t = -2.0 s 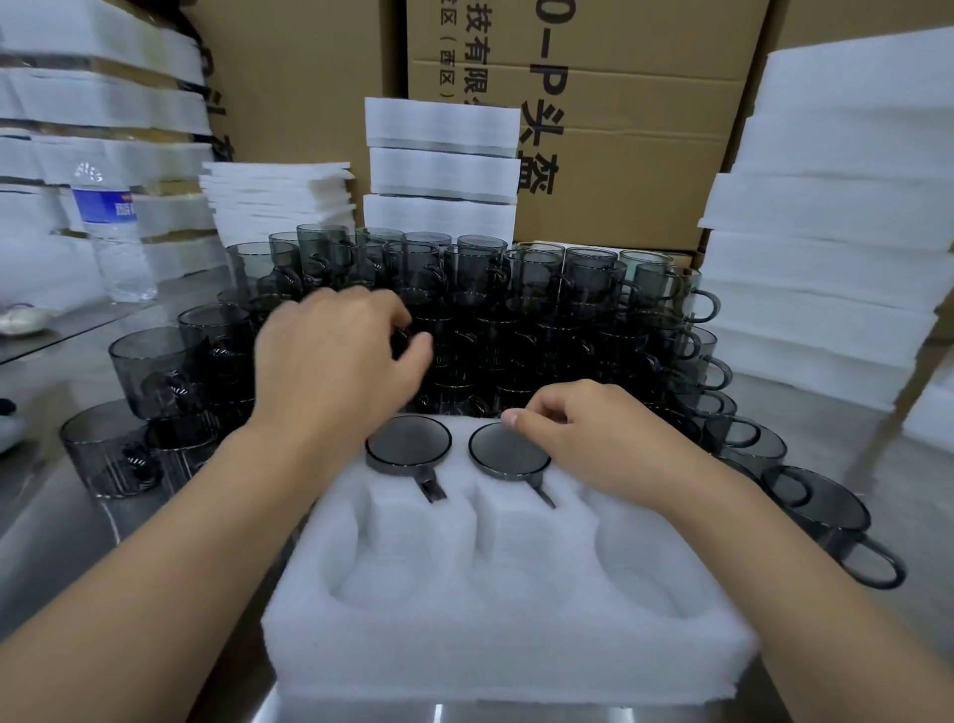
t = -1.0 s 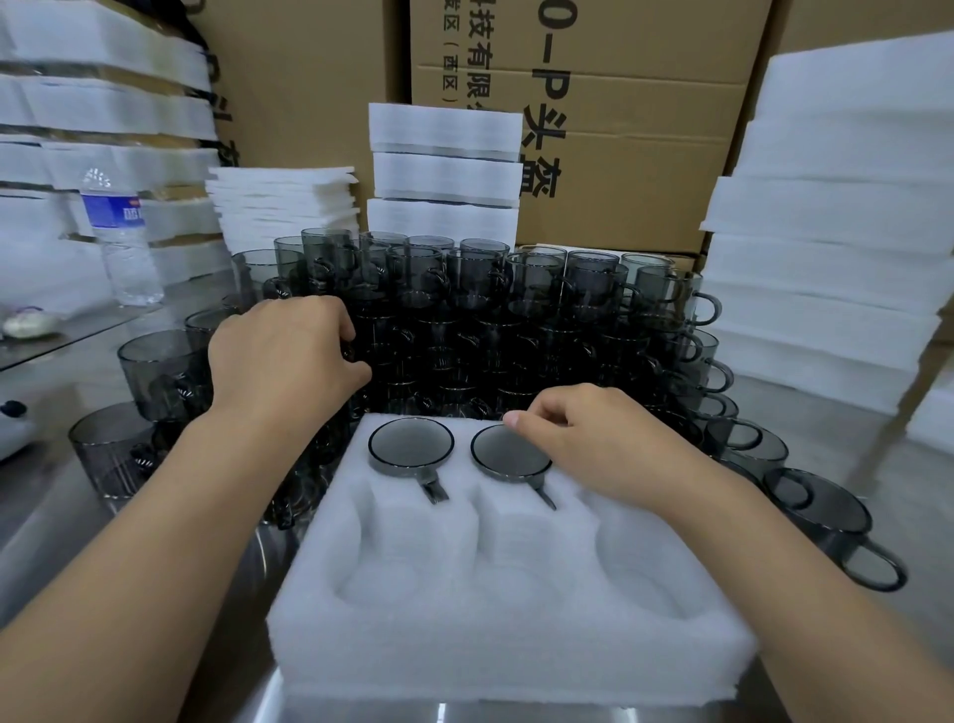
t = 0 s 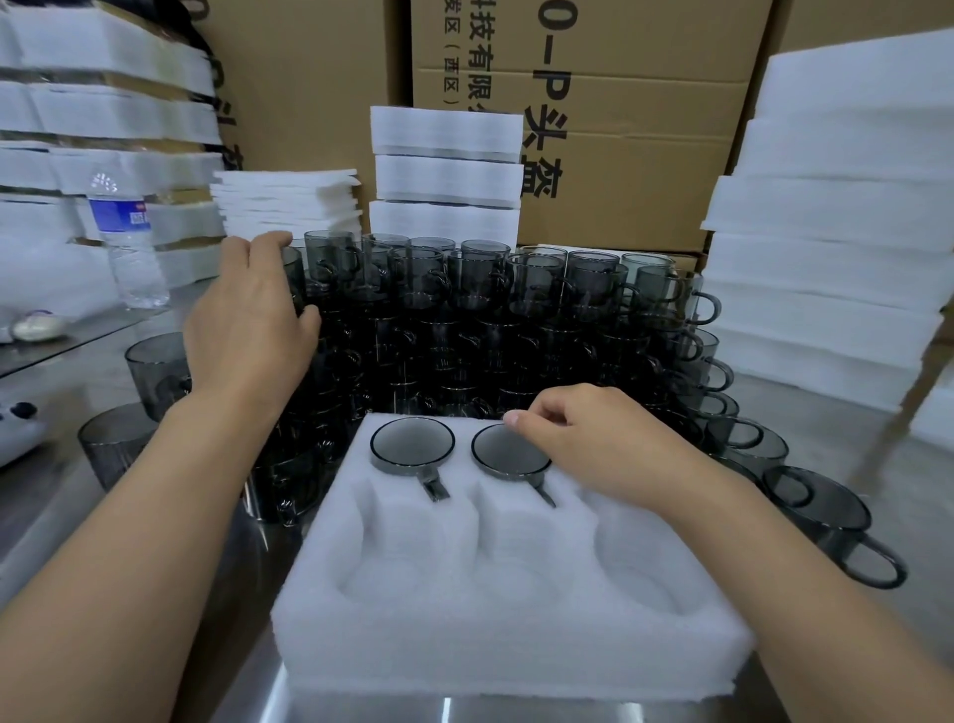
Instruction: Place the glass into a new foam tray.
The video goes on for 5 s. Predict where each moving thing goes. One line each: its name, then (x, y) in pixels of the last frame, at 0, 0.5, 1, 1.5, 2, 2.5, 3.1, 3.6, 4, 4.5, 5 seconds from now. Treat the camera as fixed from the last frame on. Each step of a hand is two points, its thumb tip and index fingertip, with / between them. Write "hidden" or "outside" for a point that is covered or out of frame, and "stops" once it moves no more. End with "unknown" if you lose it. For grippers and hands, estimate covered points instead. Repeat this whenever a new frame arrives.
smoky glass mug: (283, 279) (469, 319) (496, 339) (508, 359) (501, 344) (517, 350) (512, 343) (525, 360) (613, 400) (613, 432) (601, 459)
left hand: (303, 302)/(272, 234) (478, 365)/(481, 344) (486, 393)/(506, 367) (484, 390)/(526, 349) (465, 369)/(502, 259) (502, 395)/(502, 269) (505, 390)/(504, 274) (508, 404)/(511, 284) (500, 401)/(525, 300) (501, 398)/(527, 312) (495, 396)/(525, 341)
right hand: (503, 408)/(532, 447) (505, 389)/(512, 407) (500, 375)/(499, 369) (484, 400)/(503, 322) (503, 382)/(510, 301) (524, 402)/(508, 292) (537, 388)/(518, 280) (486, 394)/(501, 317) (603, 395)/(575, 372) (613, 441)/(574, 403) (551, 405)/(553, 400)

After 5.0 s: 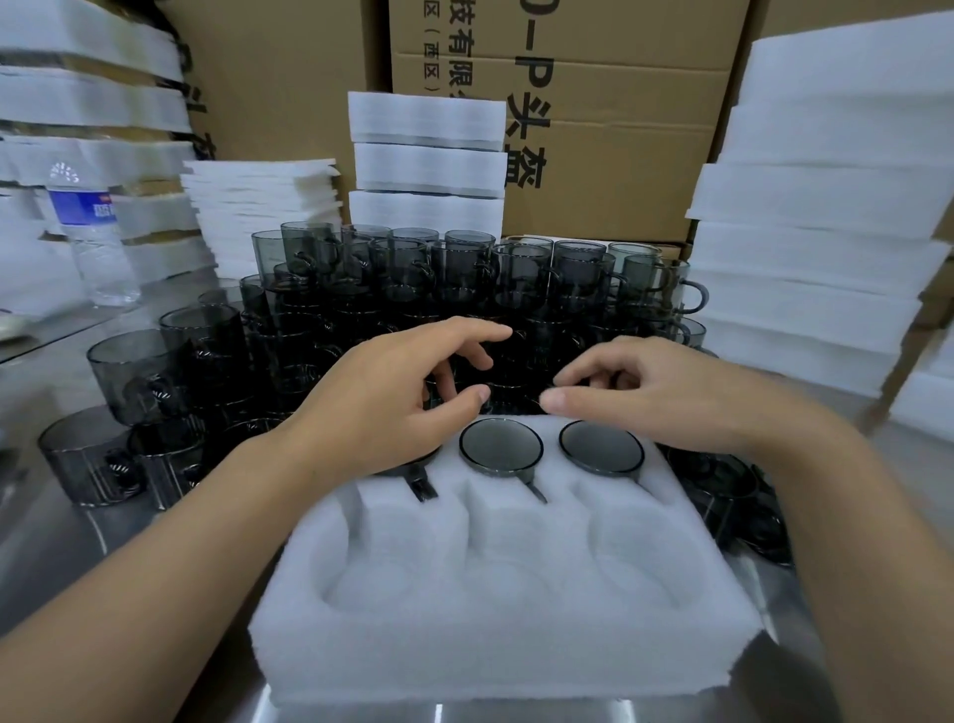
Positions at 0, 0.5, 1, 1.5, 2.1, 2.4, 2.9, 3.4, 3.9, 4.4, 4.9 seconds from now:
smoky glass mug: hidden hidden hidden (370, 326) (479, 335) (486, 334) (488, 342) stops
left hand: (483, 390)/(513, 333) (483, 394)/(493, 405) (341, 364)/(296, 324) (424, 338)/(392, 280) (485, 407)/(499, 329) (482, 416)/(504, 302) (502, 434)/(491, 288) (490, 433)/(488, 287) (489, 432)/(486, 286) (478, 424)/(486, 287) (465, 384)/(489, 296)
right hand: (541, 398)/(542, 393) (482, 420)/(519, 444) (486, 420)/(522, 445) (486, 406)/(506, 422) (508, 314)/(497, 327) (507, 320)/(505, 327) (507, 336)/(505, 326) (507, 346)/(507, 322) (506, 345)/(510, 319) (503, 350)/(503, 320) (471, 368)/(489, 306)

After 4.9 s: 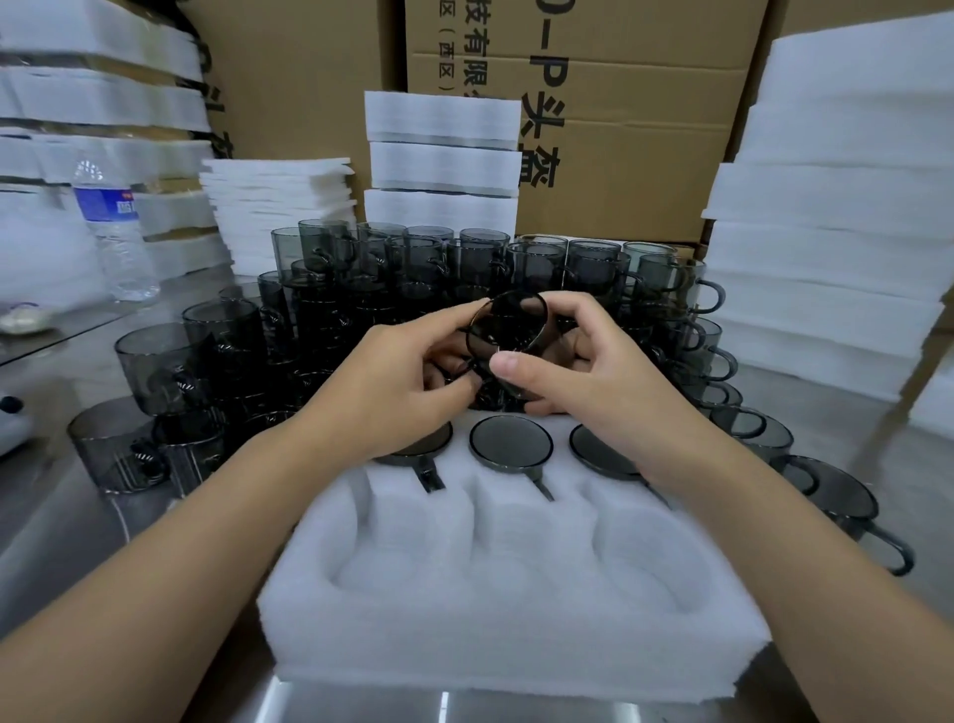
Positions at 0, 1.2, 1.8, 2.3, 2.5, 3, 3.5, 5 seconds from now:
smoky glass mug: (510, 337) (371, 498) (372, 509) (368, 514) (369, 516) (367, 519) (366, 522) (377, 535)
left hand: (482, 380)/(507, 293) (389, 427)/(459, 363) (394, 408)/(444, 380) (372, 449)/(423, 428) (362, 461)/(397, 436) (316, 504)/(312, 452) (301, 524)/(272, 474) (317, 329)/(255, 279)
right hand: (490, 364)/(506, 302) (385, 563)/(411, 514) (380, 572)/(347, 422) (384, 547)/(343, 427) (372, 543)/(341, 421) (384, 552)/(358, 444) (408, 463)/(395, 408) (401, 523)/(402, 418)

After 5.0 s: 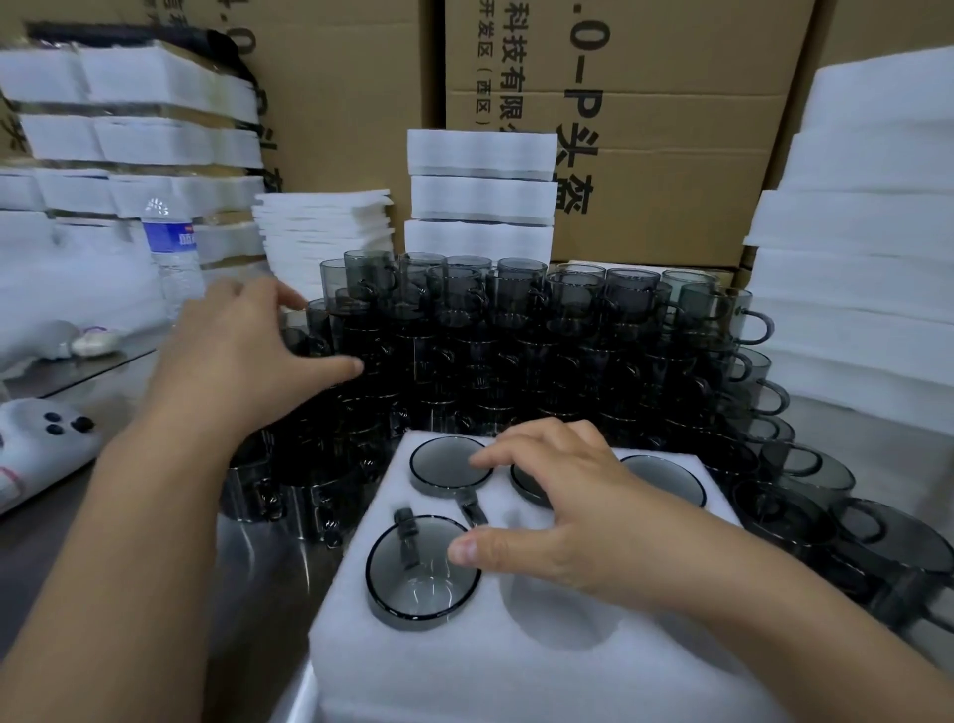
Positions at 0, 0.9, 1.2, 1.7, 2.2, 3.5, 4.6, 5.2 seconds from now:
smoky glass mug: hidden (217, 363) (285, 332) (491, 372) (530, 372) (549, 371) (539, 378) (572, 516)
left hand: (363, 359)/(306, 311) (290, 402)/(249, 346) (334, 344)/(297, 289) (538, 411)/(517, 314) (554, 426)/(533, 302) (540, 416)/(542, 353) (487, 348)/(503, 373) (524, 400)/(551, 400)
right hand: (449, 561)/(444, 450) (446, 558)/(447, 460) (449, 555)/(449, 458) (539, 364)/(520, 363) (561, 369)/(550, 371) (577, 376)/(553, 356) (526, 384)/(558, 352) (538, 523)/(507, 469)

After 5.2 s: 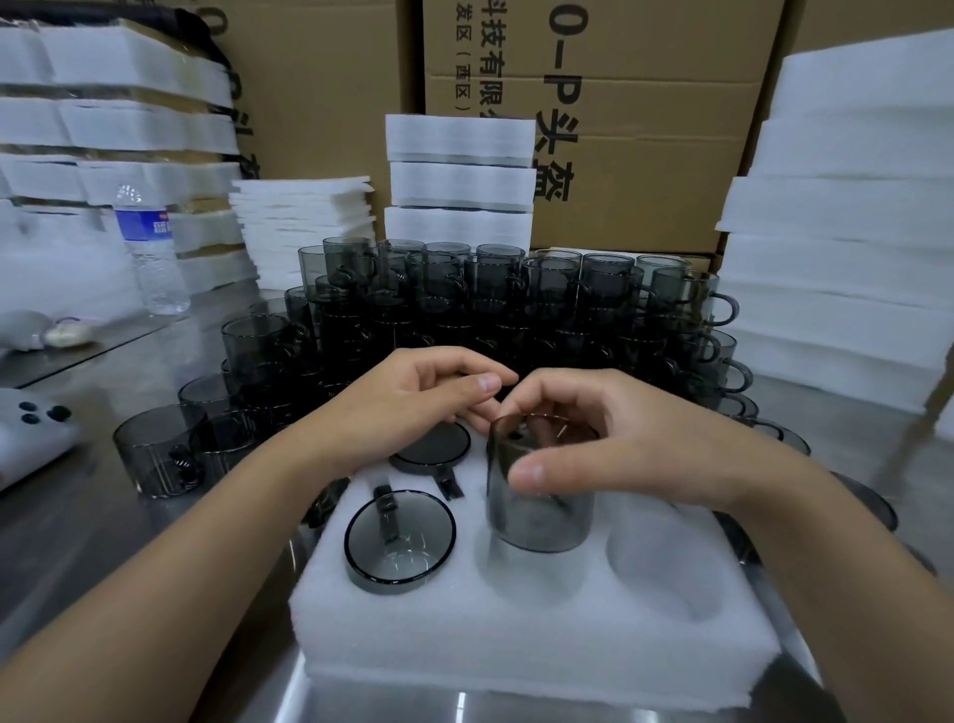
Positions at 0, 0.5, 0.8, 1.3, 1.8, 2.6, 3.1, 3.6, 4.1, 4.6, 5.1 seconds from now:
smoky glass mug: (541, 484) (541, 519) (534, 518) (534, 537) (534, 542) (532, 553) stops
smoky glass mug: (262, 350) (262, 350) (262, 350) (262, 350) (262, 350) (262, 350) (262, 352) (261, 354) (290, 329) (460, 363) (498, 380)
left hand: (497, 379)/(524, 379) (502, 395)/(524, 391) (500, 401)/(521, 395) (499, 415)/(527, 396) (509, 510)/(566, 409) (506, 524)/(553, 412) (325, 295)/(301, 255) (318, 368)/(255, 328) (355, 341)/(280, 289) (510, 409)/(472, 313) (517, 458)/(526, 317)
right hand: (505, 488)/(480, 443) (518, 588)/(482, 475) (521, 587)/(473, 467) (480, 375)/(499, 430) (473, 443)/(481, 430) (464, 489)/(474, 419) (470, 483)/(472, 426) (470, 482)/(474, 428) (466, 476)/(477, 430) (497, 398)/(488, 389) (482, 411)/(486, 357)

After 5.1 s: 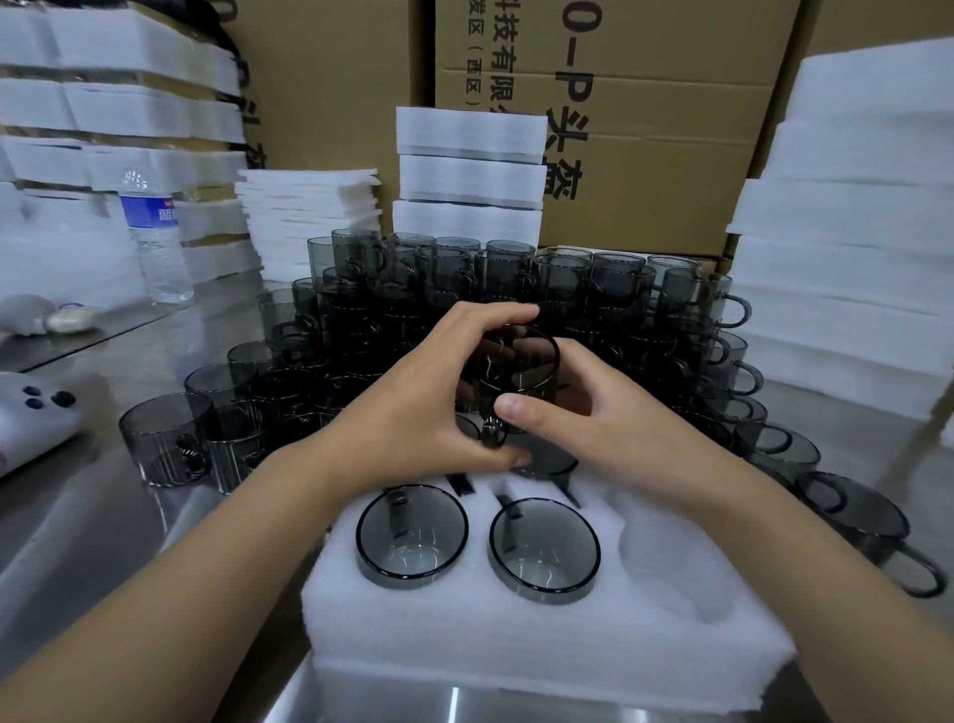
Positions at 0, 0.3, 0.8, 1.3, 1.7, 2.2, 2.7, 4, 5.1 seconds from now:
smoky glass mug: (516, 376) (534, 356) (545, 348) (544, 358) (538, 357) (529, 355) (539, 393) (688, 557) (672, 579)
left hand: (529, 455)/(542, 313) (538, 418)/(526, 297) (524, 412)/(521, 332) (509, 407)/(519, 321) (481, 372)/(502, 325) (477, 363)/(496, 322) (476, 363)/(509, 334) (486, 377)/(507, 370) (524, 414)/(525, 412)
right hand: (497, 407)/(499, 353) (516, 388)/(531, 344) (512, 394)/(541, 312) (506, 400)/(528, 289) (508, 407)/(532, 313) (520, 398)/(546, 289) (502, 435)/(528, 345) (617, 541)/(577, 464) (495, 444)/(497, 427)

